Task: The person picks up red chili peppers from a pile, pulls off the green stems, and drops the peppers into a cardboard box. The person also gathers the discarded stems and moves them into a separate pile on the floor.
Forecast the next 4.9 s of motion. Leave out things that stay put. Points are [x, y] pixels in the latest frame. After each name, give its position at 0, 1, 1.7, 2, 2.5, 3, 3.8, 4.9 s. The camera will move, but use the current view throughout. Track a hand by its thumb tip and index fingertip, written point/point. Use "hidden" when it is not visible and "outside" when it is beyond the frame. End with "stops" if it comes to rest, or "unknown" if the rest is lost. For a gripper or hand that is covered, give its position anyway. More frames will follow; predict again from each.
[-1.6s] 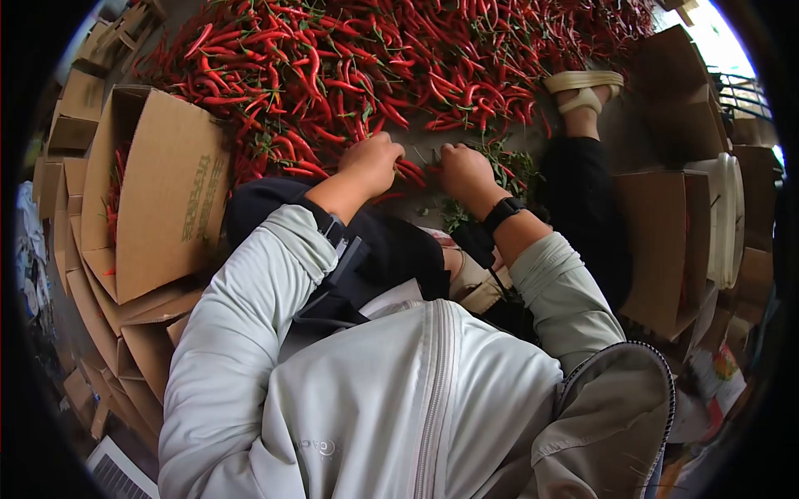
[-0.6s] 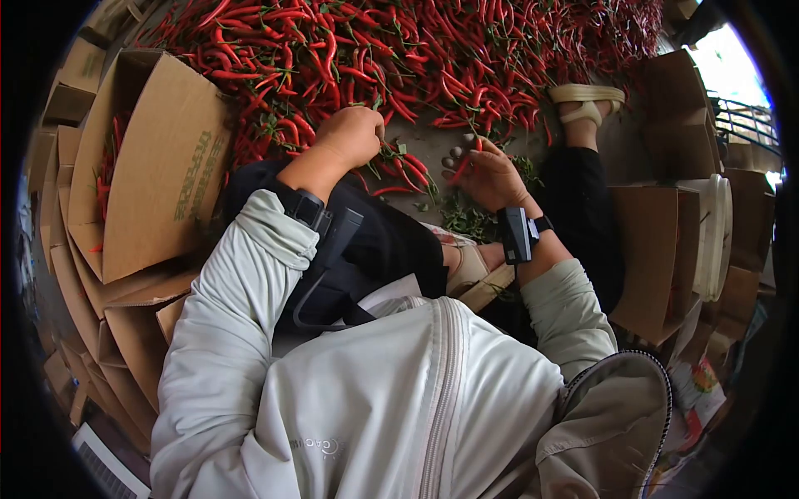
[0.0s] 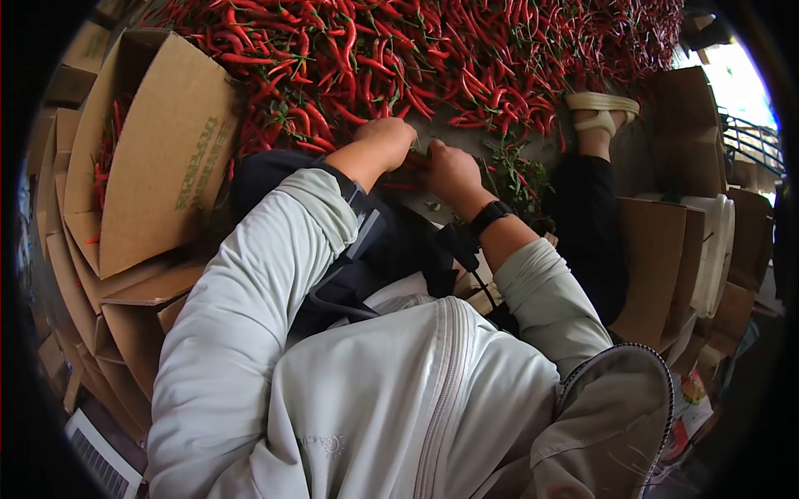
bunch of red chili peppers: hidden [439, 142] [467, 145] [464, 149] [462, 163] [466, 197] [513, 163] [579, 195]
leafy green chili stem: hidden [419, 130] [440, 145] [448, 148] [439, 165] [432, 139] hidden hidden
left hand: [394, 148]/[407, 145] [400, 132]/[404, 126] [423, 156]/[429, 137] [441, 157]/[447, 142] [437, 158]/[440, 157] [427, 149]/[414, 149] [421, 164]/[426, 150] [431, 162]/[434, 159]
right hand: [419, 175]/[436, 159] [437, 153]/[446, 152] [453, 160]/[449, 167] [452, 165]/[449, 167] [452, 181]/[453, 182] [465, 216]/[475, 211] [522, 180]/[524, 177] [567, 203]/[567, 175]

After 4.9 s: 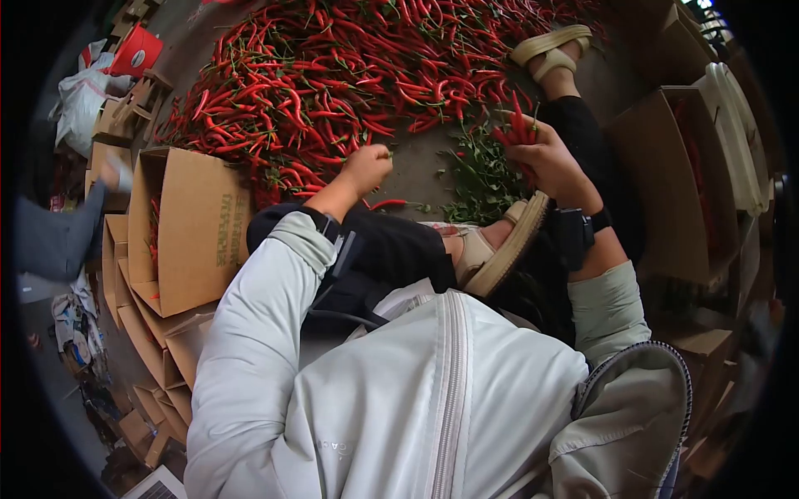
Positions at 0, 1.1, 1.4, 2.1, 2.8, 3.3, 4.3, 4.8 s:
bunch of red chili peppers: [518, 135] [464, 178] [487, 190] [754, 170] [689, 153] hidden hidden hidden
left hand: [393, 170]/[397, 167] [441, 149]/[451, 130] [468, 169]/[480, 135] [398, 181]/[402, 170] [415, 192]/[416, 179] [419, 197]/[420, 181] [368, 163]/[365, 148] [375, 129]/[381, 117]
right hand: [506, 148]/[497, 123] [439, 187]/[441, 177] [462, 200]/[464, 185] [742, 155]/[740, 155] [691, 176]/[687, 151] [718, 259]/[716, 244] [476, 190]/[466, 161] [487, 180]/[479, 160]

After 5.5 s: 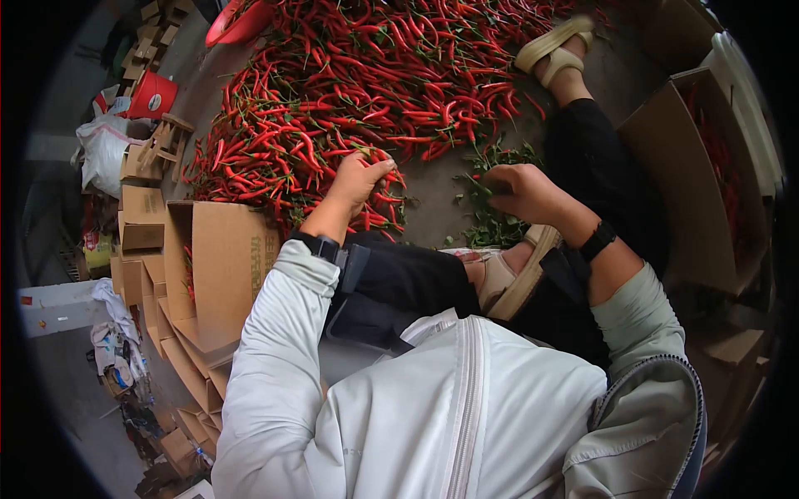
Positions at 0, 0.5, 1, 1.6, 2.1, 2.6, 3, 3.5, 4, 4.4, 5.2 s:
bunch of red chili peppers: [378, 168] [470, 195] [483, 190] [489, 182] [508, 182] [504, 184] [502, 180] [503, 173] [500, 173] [492, 182] [485, 191]
red chili pepper: hidden hidden hidden hidden hidden hidden [444, 187] [480, 199] [478, 184] hidden hidden
left hand: [392, 165]/[391, 164] [491, 208]/[485, 182] [492, 213]/[471, 150] [482, 202]/[475, 162] [423, 176]/[417, 158] [409, 154]/[408, 138] [444, 197]/[445, 195] [483, 209]/[478, 205] [486, 201]/[487, 193] [473, 195]/[471, 178] [464, 190]/[462, 188]
right hand: [494, 205]/[486, 181] [474, 195]/[460, 186] [472, 188]/[466, 187] [476, 185]/[469, 186] [488, 165]/[493, 162] [482, 173]/[480, 169] [479, 181]/[477, 176] [478, 180]/[483, 167] [476, 182]/[481, 171] [472, 187]/[471, 181] [469, 205]/[476, 202]

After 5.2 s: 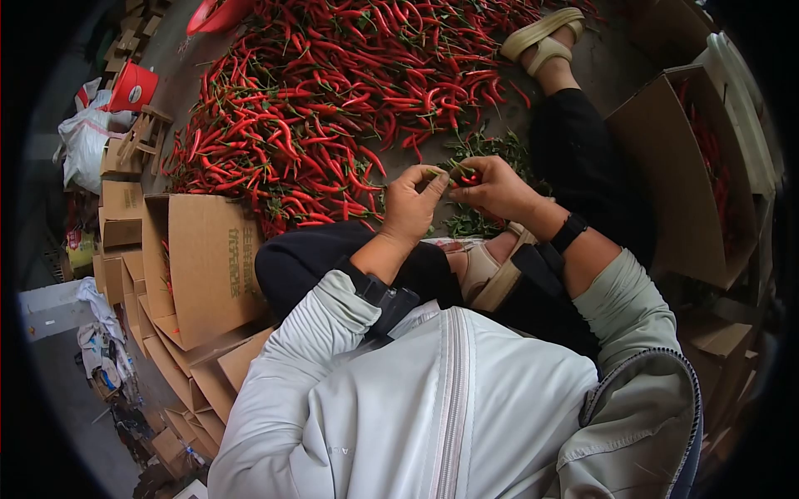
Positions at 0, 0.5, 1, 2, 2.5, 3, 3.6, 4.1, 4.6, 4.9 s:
bunch of red chili peppers: [468, 178] [468, 183] [467, 188] [490, 181] [474, 195] [484, 175] [482, 172] [484, 179] [471, 182] [472, 181]
curved orange-red chili pepper: hidden hidden hidden [448, 191] [465, 190] hidden hidden hidden hidden hidden
red chili pepper: hidden hidden hidden hidden hidden hidden hidden [399, 178] [443, 189] [436, 185]
left hand: [446, 178]/[445, 176] [450, 185]/[448, 184] [447, 187]/[445, 190] [419, 165]/[429, 164] [450, 175]/[447, 183] [337, 152]/[325, 155] [331, 155]/[321, 149] [389, 159]/[401, 138] [429, 169]/[442, 161] [421, 174]/[425, 168]
right hand: [451, 193]/[458, 190] [452, 202]/[459, 191] [458, 211]/[460, 190] [471, 146]/[464, 159] [454, 200]/[453, 198] [456, 180]/[467, 182] [458, 185]/[464, 184] [460, 174]/[464, 180] [450, 192]/[449, 197] [449, 191]/[448, 194]

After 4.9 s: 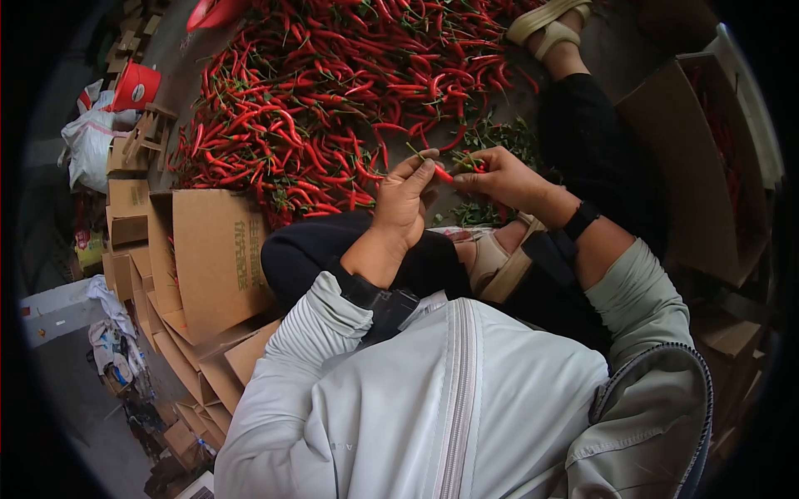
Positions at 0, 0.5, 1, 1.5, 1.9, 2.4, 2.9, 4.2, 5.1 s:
bunch of red chili peppers: [479, 168] [473, 179] [470, 189] [469, 190] [470, 191] [496, 163] [520, 129] [523, 127] [518, 134]
red chili pepper: [442, 173] [444, 182] [445, 192] hidden hidden hidden hidden hidden hidden
handful of red chili peppers: hidden hidden hidden hidden hidden hidden hidden [400, 122] [422, 120]
left hand: [426, 163]/[431, 156] [427, 169]/[425, 169] [430, 183]/[432, 183] [439, 187]/[438, 187] [438, 186]/[438, 187] [407, 143]/[412, 142] [426, 145]/[412, 141] [394, 132]/[391, 122] [427, 123]/[416, 120]
right hand: [456, 180]/[454, 183] [455, 197]/[453, 187] [460, 209]/[457, 190] [463, 211]/[459, 191] [461, 207]/[459, 190] [483, 127]/[479, 138] [508, 102]/[505, 104] stops

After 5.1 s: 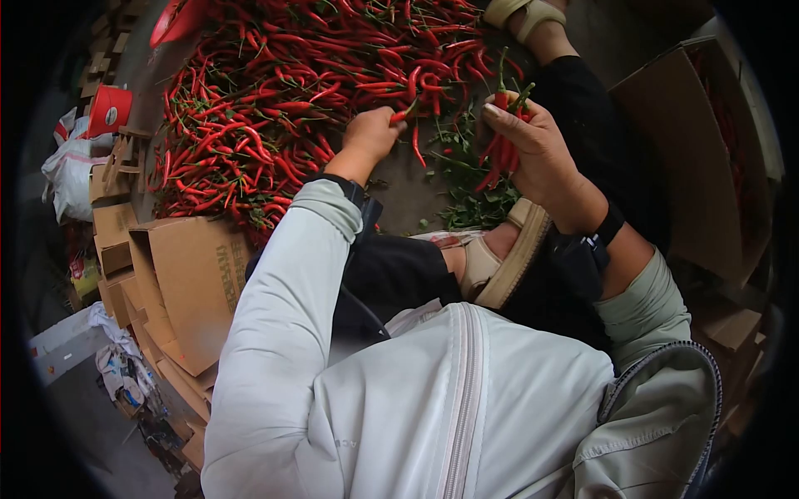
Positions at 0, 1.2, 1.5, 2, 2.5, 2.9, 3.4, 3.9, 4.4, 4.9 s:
bunch of red chili peppers: [503, 140] [495, 146] [489, 146] [494, 149] [487, 151] [475, 165] [494, 152] [495, 150] [481, 178] [481, 243]
handful of red chili peppers: [397, 119] [388, 138] [395, 143] [377, 136] [344, 109] [346, 136] [342, 136] [346, 137] [388, 166] [373, 226]
left hand: [402, 122]/[390, 119] [371, 149]/[383, 129] [378, 152]/[391, 132] [366, 148]/[374, 133] [367, 109]/[364, 94] [340, 105]/[351, 112] [331, 126]/[337, 124] [351, 127]/[355, 118] [413, 179]/[413, 149] [404, 239]/[405, 214]
right hand: [489, 107]/[484, 105] [475, 123]/[469, 119] [468, 127]/[463, 125] [469, 128]/[468, 129] [461, 135]/[461, 135] [447, 160]/[453, 162] [472, 118]/[470, 119] [475, 118]/[472, 119] [447, 175]/[454, 163] [445, 240]/[448, 235]

